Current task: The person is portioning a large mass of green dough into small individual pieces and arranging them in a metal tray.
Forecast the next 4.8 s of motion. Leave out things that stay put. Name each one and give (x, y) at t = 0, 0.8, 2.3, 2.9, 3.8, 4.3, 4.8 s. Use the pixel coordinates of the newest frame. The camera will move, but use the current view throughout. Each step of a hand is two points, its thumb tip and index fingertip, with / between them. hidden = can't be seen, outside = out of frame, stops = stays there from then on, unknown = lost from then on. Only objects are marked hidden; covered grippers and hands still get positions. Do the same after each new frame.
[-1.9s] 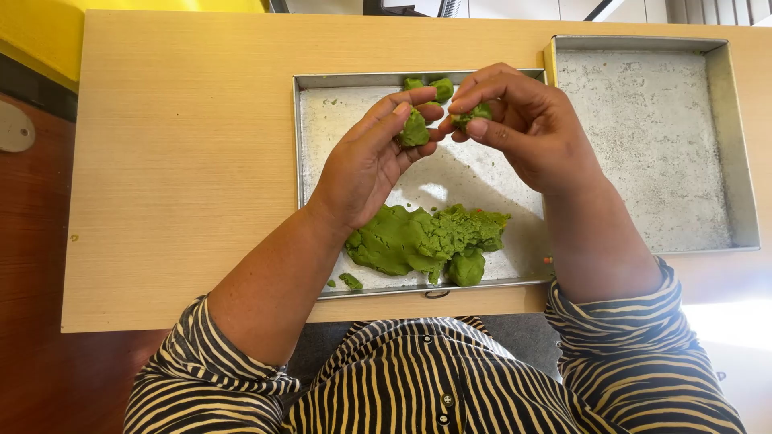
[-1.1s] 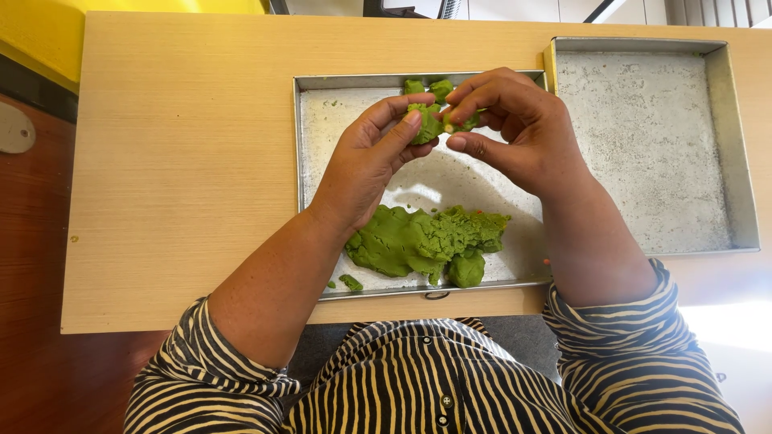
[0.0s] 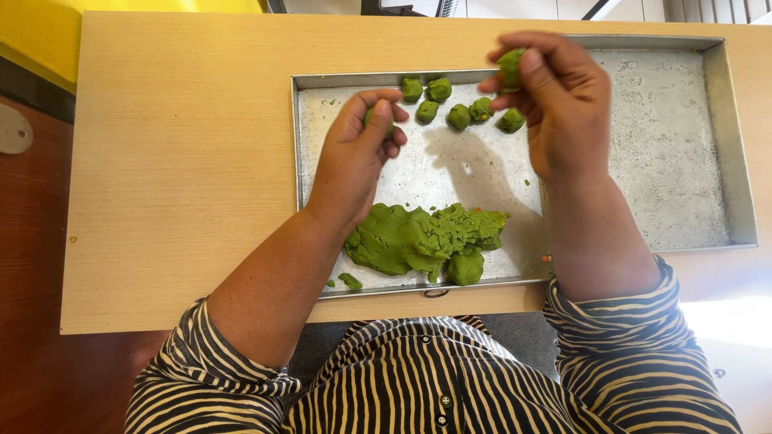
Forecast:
small green dough piece: (378, 121) (340, 88) (340, 96) stops
small green dough piece: (515, 69) (365, 111) stops
green dough log: hidden hidden hidden (444, 156) (485, 191) (514, 206) (463, 198)
left hand: (385, 109)/(400, 101) (338, 91)/(329, 68) (453, 257)/(452, 231) (417, 122)/(418, 105) (408, 116)/(407, 99) (416, 122)/(416, 108) (476, 197)/(475, 146)
right hand: (521, 56)/(506, 45) (472, 97)/(463, 59) (472, 234)/(455, 209) (450, 175)/(445, 139) (497, 210)/(490, 172) (537, 188)/(496, 180) (434, 223)/(459, 173)

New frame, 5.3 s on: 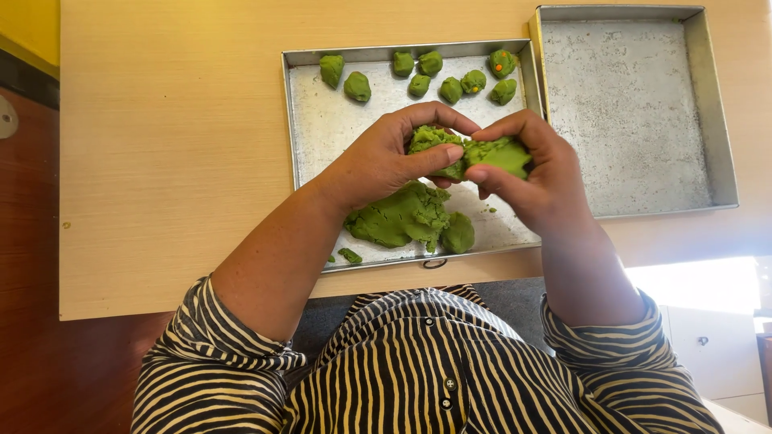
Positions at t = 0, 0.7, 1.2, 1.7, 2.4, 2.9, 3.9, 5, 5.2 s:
green dough lump: (434, 149) (413, 145) (398, 154) (398, 126) (403, 136) (383, 135) (430, 166) (422, 184) (426, 185)
green dough log: (498, 158) (530, 191) (530, 200) (535, 174) (535, 205) (520, 214) (542, 185) (540, 214) (542, 211)
left hand: (461, 149)/(478, 127) (457, 158)/(458, 133) (442, 100)/(426, 156) (426, 97)/(442, 81) (447, 103)/(418, 159) (409, 70)/(395, 129) (459, 121)/(460, 137) (427, 121)/(441, 170) (416, 111)/(435, 171)
right hand: (468, 178)/(481, 143) (503, 184)/(505, 188) (553, 142)/(532, 191) (538, 167)/(527, 152) (519, 151)/(525, 194) (492, 168)/(508, 198) (556, 139)/(526, 186) (546, 159)/(526, 208) (549, 153)/(529, 204)

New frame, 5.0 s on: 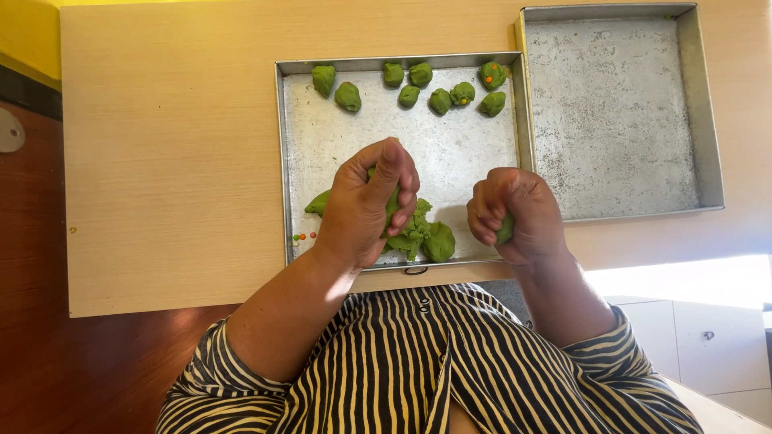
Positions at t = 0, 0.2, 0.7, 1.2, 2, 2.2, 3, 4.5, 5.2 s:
green dough lump: (388, 199) (392, 200) (393, 198) (404, 170) (441, 190) (441, 194) (420, 179) (445, 190) (427, 184)
green dough log: (505, 224) (507, 222) (504, 199) (476, 206) (482, 224) stops
small green dough piece: hidden hidden hidden hidden hidden hidden (483, 180) (461, 72) (461, 72)
left hand: (391, 140)/(407, 184) (379, 132)/(401, 186) (403, 148)/(414, 168) (392, 149)/(405, 133) (458, 205)/(439, 170) (460, 202)/(455, 183) (432, 176)/(424, 164) (453, 202)/(455, 170) (440, 182)/(442, 156)
right hand: (515, 170)/(499, 216) (517, 164)/(501, 212) (484, 199)/(492, 172) (454, 217)/(458, 199) (455, 215)/(461, 182) (459, 211)/(467, 188) (488, 190)/(486, 164) (451, 208)/(454, 179) (497, 171)/(477, 144)

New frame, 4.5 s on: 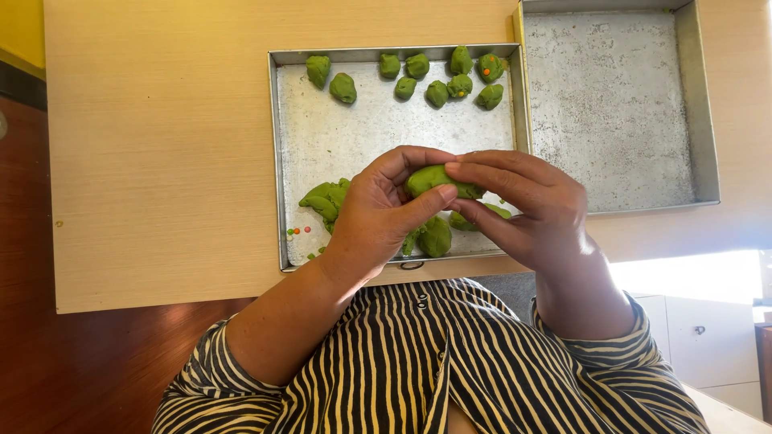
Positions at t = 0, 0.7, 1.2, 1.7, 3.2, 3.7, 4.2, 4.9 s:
green dough lump: (442, 182) (424, 176) (417, 167) (438, 172) (430, 179) (433, 170) (443, 173) (454, 197)
small green dough piece: hidden (485, 161) (501, 154) (463, 106) stops
small green dough piece: hidden hidden hidden hidden (492, 167) (525, 95) (477, 90) (477, 90)
left hand: (450, 194)/(452, 162) (436, 174)/(439, 148) (422, 172)/(430, 139) (443, 180)/(441, 146) (435, 176)/(441, 153) (425, 176)/(437, 147) (436, 185)/(438, 158) (443, 199)/(447, 183)
right hand: (448, 201)/(451, 171) (494, 164)/(474, 136) (486, 164)/(491, 141) (489, 165)/(490, 127) (502, 168)/(486, 149) (539, 111)/(549, 52) (510, 121)/(520, 66) (449, 206)/(453, 183)

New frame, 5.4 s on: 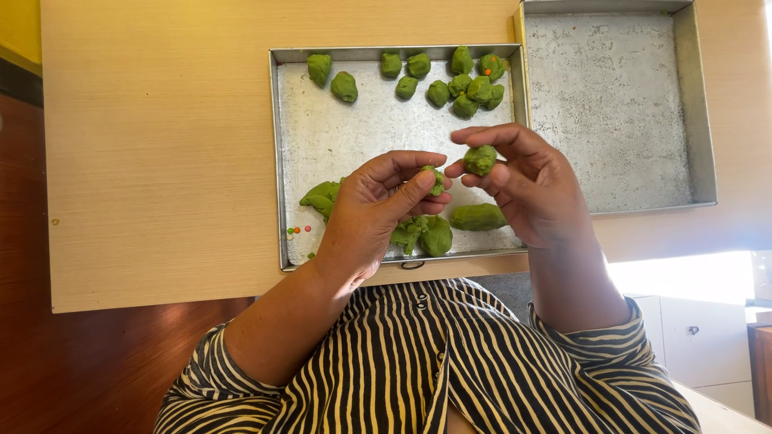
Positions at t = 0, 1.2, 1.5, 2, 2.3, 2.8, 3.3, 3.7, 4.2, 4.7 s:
green dough lump: (432, 181) (386, 191) hidden hidden hidden hidden hidden hidden hidden hidden
green dough log: (478, 217) (478, 217) (479, 211) (490, 233) (498, 201) (505, 189) (468, 208) (445, 211) (438, 204) (423, 184)
small green dough piece: (480, 160) (362, 71) stops
left hand: (432, 173)/(439, 158) (391, 188)/(400, 171) (426, 209)/(441, 199) (441, 245)/(461, 235) (436, 246)/(460, 234) (442, 245)/(456, 230) (472, 235)/(470, 165) (468, 232)/(461, 189) (459, 214)/(458, 190) (448, 187)/(447, 171)
right hand: (492, 169)/(471, 141) (466, 187)/(456, 177) (482, 227)/(473, 199) (498, 239)/(478, 226) (497, 220)/(496, 183) (525, 195)/(504, 150) (475, 231)/(500, 185) (475, 227)/(473, 184) (457, 216)/(459, 197) (473, 186)/(476, 159)

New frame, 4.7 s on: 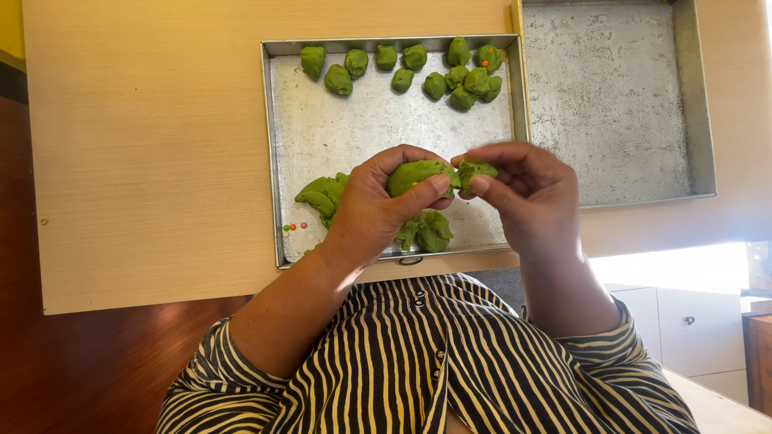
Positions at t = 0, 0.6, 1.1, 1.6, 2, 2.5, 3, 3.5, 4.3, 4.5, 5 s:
green dough log: (421, 178) (421, 172) (444, 182) (442, 188) (427, 185) (423, 180) (422, 180) (434, 178) (440, 188) (437, 188) (431, 184)
small green dough piece: (475, 176) (509, 128) (508, 117) stops
small green dough piece: hidden hidden hidden hidden (474, 183) (480, 164) (554, 127) (518, 101) (491, 109) stops
left hand: (446, 181)/(445, 165) (435, 168)/(442, 154) (455, 192)/(452, 168) (457, 196)/(458, 175) (448, 189)/(450, 170) (440, 179)/(443, 163) (439, 183)/(440, 166) (439, 184)/(447, 156) (448, 194)/(447, 173) (447, 188)/(445, 167) (438, 179)/(436, 161)
right hand: (472, 180)/(474, 152) (503, 134)/(508, 116) (458, 217)/(460, 155) (453, 204)/(460, 177) (458, 196)/(464, 173) (485, 169)/(485, 139) (567, 121)/(554, 113) (527, 95)/(521, 79) (444, 205)/(447, 178) (447, 198)/(447, 188) (488, 160)/(479, 146)

